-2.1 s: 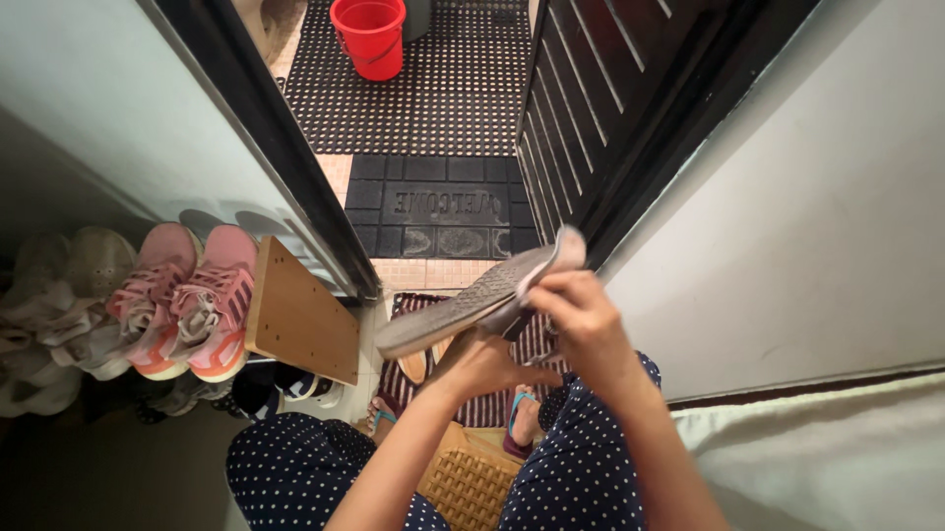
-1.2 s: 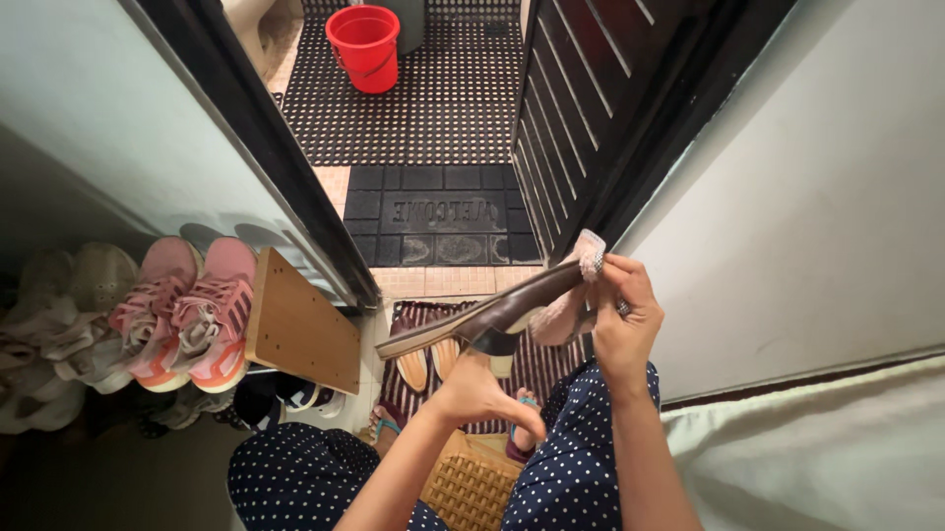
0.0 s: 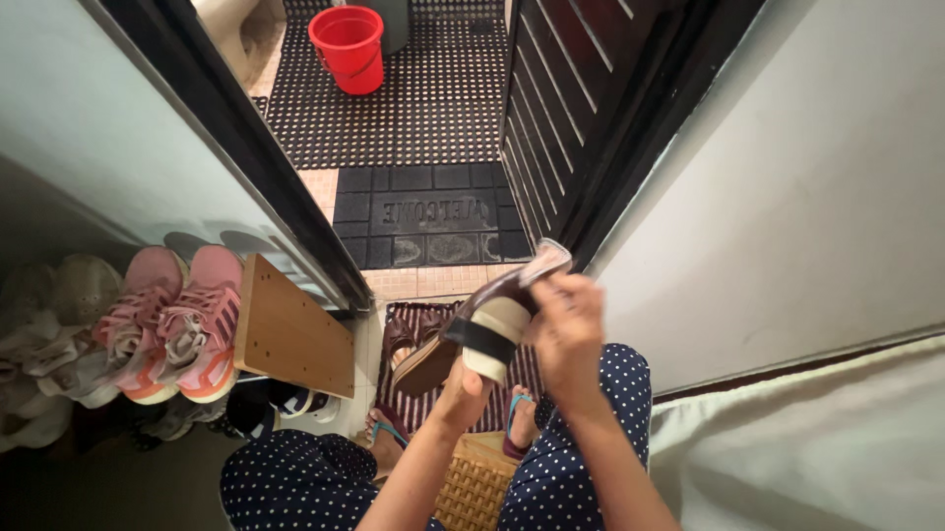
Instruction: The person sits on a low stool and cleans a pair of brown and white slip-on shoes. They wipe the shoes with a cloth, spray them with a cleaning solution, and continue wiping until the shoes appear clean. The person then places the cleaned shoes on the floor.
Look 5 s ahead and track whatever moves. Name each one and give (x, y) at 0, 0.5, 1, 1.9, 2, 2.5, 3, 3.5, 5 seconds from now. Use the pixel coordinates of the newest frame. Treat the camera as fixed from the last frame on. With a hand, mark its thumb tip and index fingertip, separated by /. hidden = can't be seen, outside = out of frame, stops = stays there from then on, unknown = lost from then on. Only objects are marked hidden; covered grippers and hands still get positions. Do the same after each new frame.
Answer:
brown and white slip-on shoe: (481, 324) (479, 328) (468, 322) (469, 312) (473, 314) (481, 300) (474, 296) (474, 297) (472, 349)
pale pink cloth: (545, 265) (548, 284) (531, 293) (520, 305) (525, 279) (515, 338) (513, 348) (525, 309) (534, 275)
left hand: (470, 374)/(504, 319) (413, 368)/(482, 312) (370, 345)/(471, 294) (365, 327)/(465, 285) (369, 327)/(471, 285) (379, 316)/(472, 279) (365, 315)/(465, 274) (370, 307)/(470, 271) (430, 353)/(462, 344)
right hand: (544, 313)/(531, 281) (564, 281)/(553, 262) (530, 313)/(530, 299) (523, 329)/(520, 308) (532, 299)/(530, 279) (507, 358)/(508, 341) (530, 366)/(520, 344) (510, 333)/(504, 314) (559, 271)/(561, 266)

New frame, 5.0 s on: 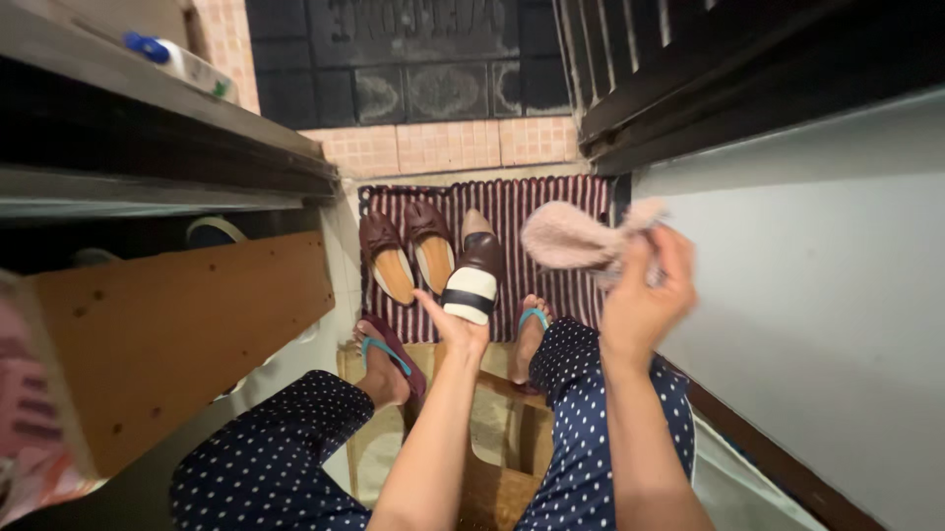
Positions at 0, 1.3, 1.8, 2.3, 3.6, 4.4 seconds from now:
brown and white slip-on shoe: (472, 283) (535, 292) (535, 292) (535, 292) (535, 292) hidden
pale pink cloth: (588, 239) (547, 266) (403, 363) (273, 454) outside outside
pair of pink sneakers: (29, 391) (29, 391) (29, 391) outside outside outside
left hand: (413, 292)/(458, 269) (444, 270)/(477, 261) (97, 462)/(78, 440) (42, 392)/outside outside outside
right hand: (638, 242)/(644, 228) (598, 266)/(599, 257) (457, 338)/(446, 319) (303, 415)/(290, 413) outside outside

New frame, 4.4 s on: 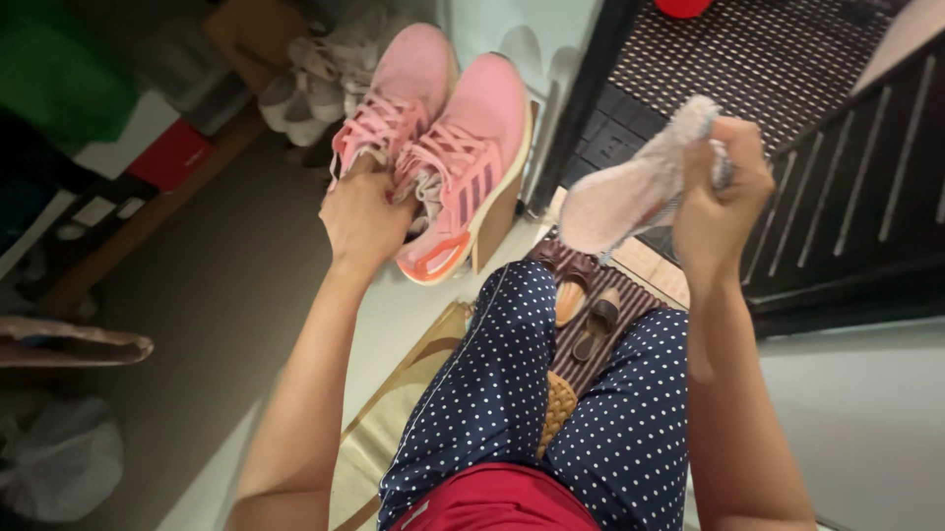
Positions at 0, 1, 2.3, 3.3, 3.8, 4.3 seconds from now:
pale pink cloth: (638, 184) (403, 186) (330, 370) (333, 425) (337, 244) (418, 183)
pair of pink sneakers: (434, 150) (309, 242) (327, 462) (310, 492) (297, 459) (297, 459)
left hand: (415, 197)/(395, 198) (326, 277)/(318, 291) (351, 465)/(350, 481) (371, 460)/(362, 470) (345, 255)/(321, 246) (346, 98)/(304, 59)
right hand: (697, 143)/(696, 137) (405, 148)/(400, 142) (322, 343)/(315, 342) (323, 395)/(315, 391) (341, 216)/(339, 209) (436, 145)/(432, 141)

